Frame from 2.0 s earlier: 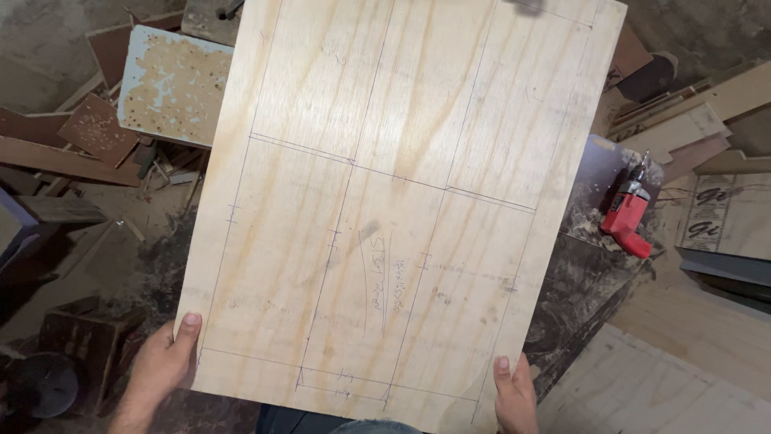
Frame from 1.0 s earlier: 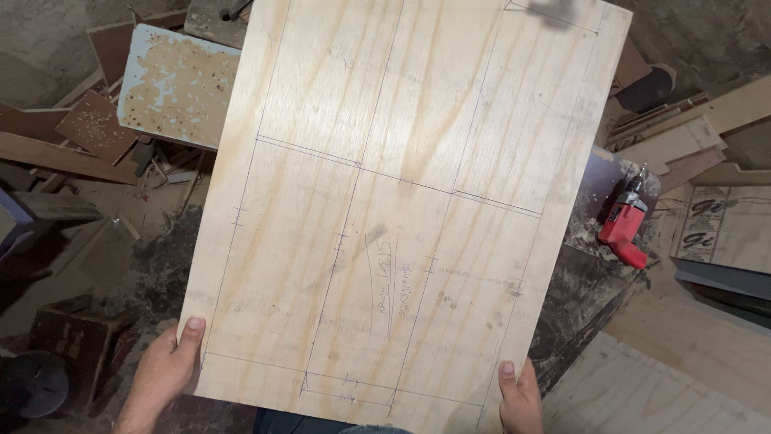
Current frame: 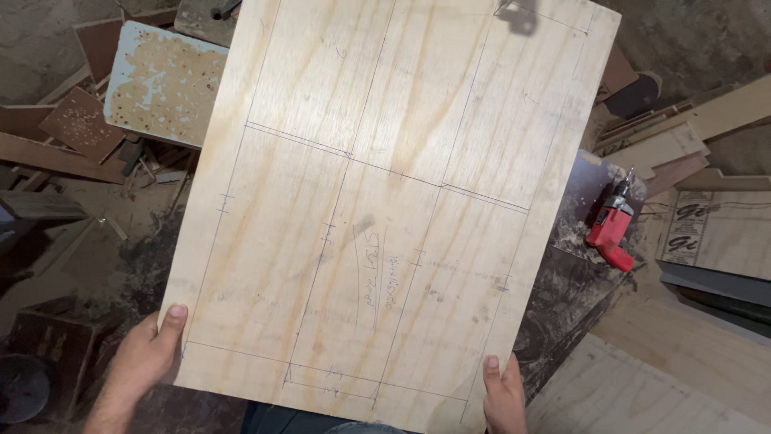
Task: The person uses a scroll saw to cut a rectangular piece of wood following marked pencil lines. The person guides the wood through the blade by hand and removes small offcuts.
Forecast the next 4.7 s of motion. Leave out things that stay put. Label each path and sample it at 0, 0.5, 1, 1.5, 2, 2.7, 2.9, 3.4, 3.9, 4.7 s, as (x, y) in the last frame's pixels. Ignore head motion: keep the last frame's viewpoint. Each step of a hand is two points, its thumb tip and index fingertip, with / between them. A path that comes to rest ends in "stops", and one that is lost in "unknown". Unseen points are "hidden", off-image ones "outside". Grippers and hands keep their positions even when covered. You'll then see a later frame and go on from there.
large marked plywood board: (393, 183) (396, 181) (398, 181) (400, 179) (403, 181) (404, 179) (406, 179) (405, 177) (403, 173) (404, 170)
left hand: (180, 305)/(182, 322) (180, 303)/(184, 320) (182, 302)/(185, 318) (185, 302)/(191, 319) (188, 301)/(191, 319) (192, 299)/(195, 312) (193, 297)/(198, 312) (192, 294)/(198, 309) (191, 293)/(196, 308) (191, 280)/(194, 295)
right hand: (493, 356)/(490, 340) (494, 354)/(492, 335) (496, 354)/(494, 335) (500, 353)/(496, 335) (502, 352)/(498, 335) (507, 346)/(502, 329) (509, 344)/(504, 328) (508, 344)/(503, 329) (510, 340)/(503, 325) (507, 337)/(502, 321)

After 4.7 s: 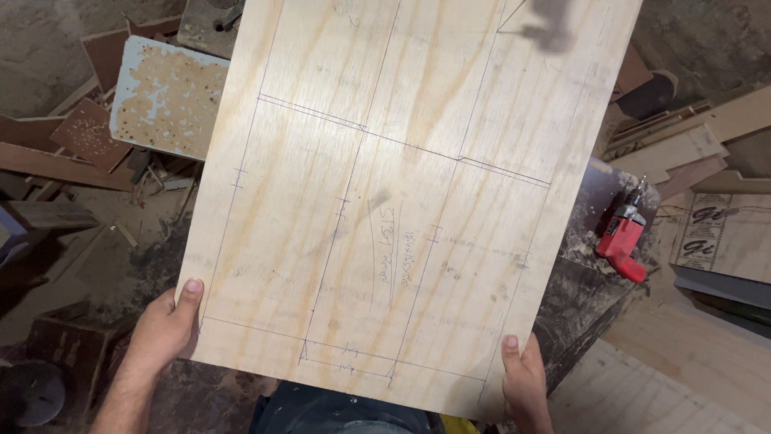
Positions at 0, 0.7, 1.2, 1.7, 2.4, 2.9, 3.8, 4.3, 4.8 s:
large marked plywood board: (407, 169) (411, 167) (414, 164) (413, 160) (414, 153) (417, 150) (421, 148) (423, 146) (424, 139)
left hand: (196, 281)/(200, 295) (197, 275)/(200, 290) (198, 268)/(201, 284) (198, 259)/(203, 274) (198, 249)/(202, 264) (202, 247)/(201, 261) (205, 240)/(204, 259) (207, 237)/(203, 254) (212, 231)/(208, 250)
right hand: (512, 337)/(507, 321) (516, 330)/(508, 316) (515, 326)/(508, 311) (515, 319)/(507, 309) (517, 310)/(509, 299) (520, 307)/(512, 296) (527, 299)/(518, 286) (529, 296)/(521, 286) (534, 287)/(524, 276)

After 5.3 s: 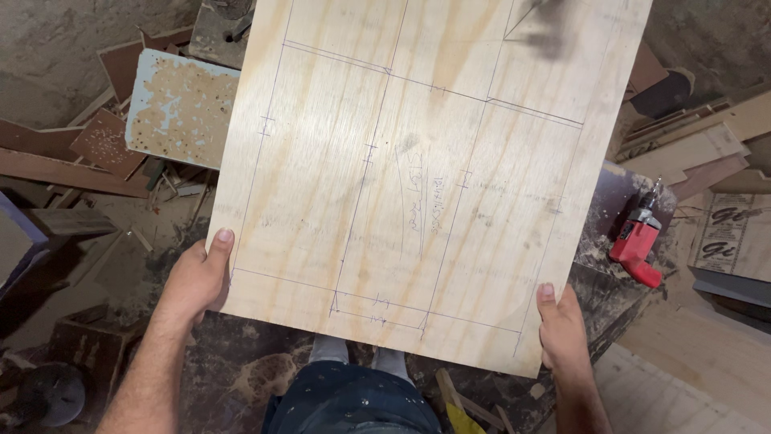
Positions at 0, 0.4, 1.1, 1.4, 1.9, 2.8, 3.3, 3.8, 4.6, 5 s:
large marked plywood board: (431, 140) (432, 138) (436, 135) (433, 132) (432, 125) (432, 122) (435, 120) (435, 116) (437, 107) (434, 106)
left hand: (225, 232)/(222, 248) (226, 228)/(222, 245) (226, 218)/(221, 237) (224, 215)/(221, 237) (224, 201)/(216, 225) (225, 191)/(218, 208) (223, 184)/(218, 206) (226, 183)/(213, 203) (226, 185)/(213, 210) (224, 180)/(212, 200)
right hand: (546, 285)/(536, 273) (548, 281)/(538, 270) (547, 277)/(537, 268) (547, 273)/(537, 262) (543, 268)/(534, 258) (545, 263)/(534, 254) (545, 260)/(536, 251) (550, 250)/(540, 243) (550, 93)/(567, 56) (551, 86)/(564, 55)

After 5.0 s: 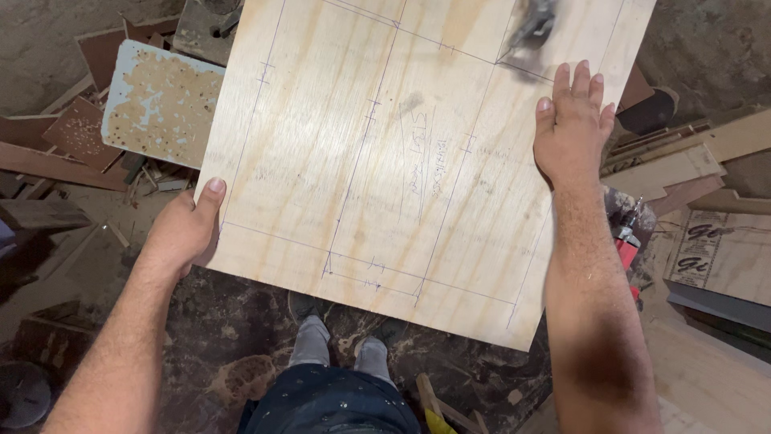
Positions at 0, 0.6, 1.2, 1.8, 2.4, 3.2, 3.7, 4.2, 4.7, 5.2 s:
large marked plywood board: (431, 117) (427, 142) (415, 163) (391, 168) (345, 140) (340, 159) (376, 161) (387, 147) (393, 137) (397, 136)
small rectangular plywood offcut: hidden hidden (546, 76) (538, 77) (567, 272) (573, 247) stops
left hand: (216, 182)/(202, 202) (208, 230)/(210, 245) (202, 257)/(219, 270) (193, 263)/(207, 276) (137, 244)/(142, 263) (138, 291)/(153, 300) (153, 258)/(168, 270) (184, 223)/(175, 219) (191, 203)/(186, 200) (195, 206)/(191, 205)
right hand: (546, 103)/(559, 74) (531, 147)/(550, 111) (580, 179)/(557, 173) (565, 161)/(554, 163) (579, 317)/(571, 313) (536, 314)/(521, 303) (476, 354)/(517, 325) (483, 322)/(519, 294) (491, 303)/(528, 277) (496, 300)/(532, 274)

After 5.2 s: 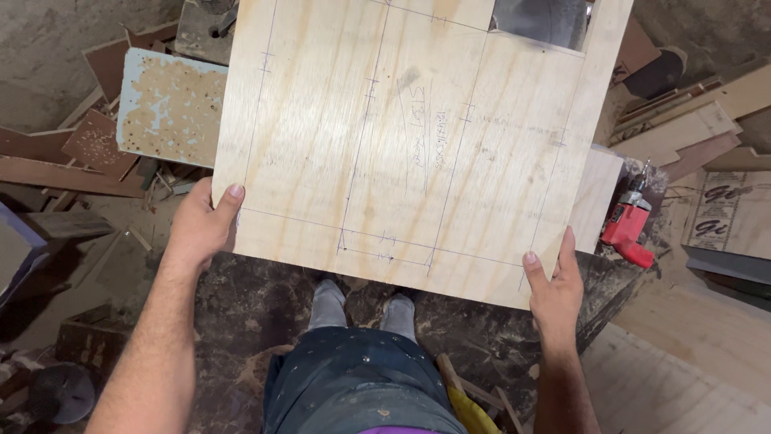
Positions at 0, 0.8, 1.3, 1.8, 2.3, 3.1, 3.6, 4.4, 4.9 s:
left hand: (240, 187)/(233, 188) (247, 198)/(236, 199) (233, 188)/(229, 190) (233, 190)/(224, 192) (234, 186)/(226, 189) (242, 186)/(231, 187) (244, 179)/(234, 181) (245, 174)/(234, 181) (245, 170)/(235, 180)
right hand: (530, 255)/(563, 228) (539, 257)/(571, 228) (526, 270)/(560, 239) (530, 270)/(565, 239) (528, 268)/(563, 239) (538, 259)/(572, 227) (538, 255)/(572, 224) (541, 252)/(577, 221) (543, 248)/(578, 218)

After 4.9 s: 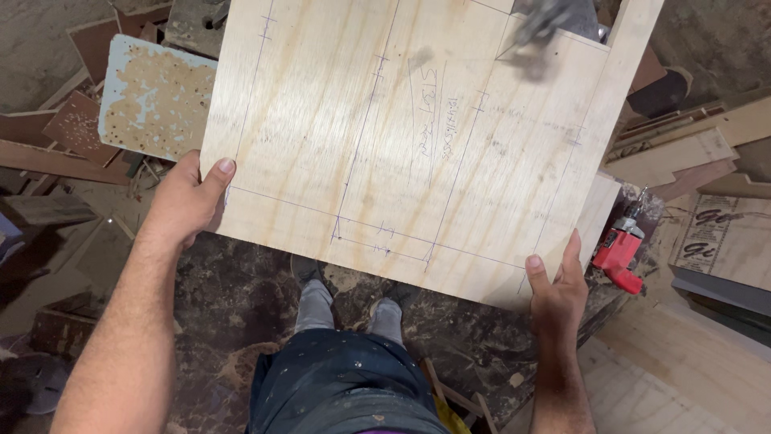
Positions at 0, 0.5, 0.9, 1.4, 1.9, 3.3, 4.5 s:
large marked plywood board: (428, 92) (430, 90) (431, 87) (430, 86) (430, 83) (412, 118) (353, 82)
left hand: (229, 162)/(218, 172) (230, 157)/(218, 164) (230, 145)/(212, 153) (229, 140)/(209, 150) (229, 132)/(214, 143) (215, 206)/(214, 202) (232, 233)/(218, 210)
right hand: (533, 257)/(570, 228) (536, 255)/(572, 223) (533, 252)/(568, 220) (535, 246)/(570, 213) (536, 243)/(571, 212) (517, 295)/(548, 261) (461, 239)/(466, 227)

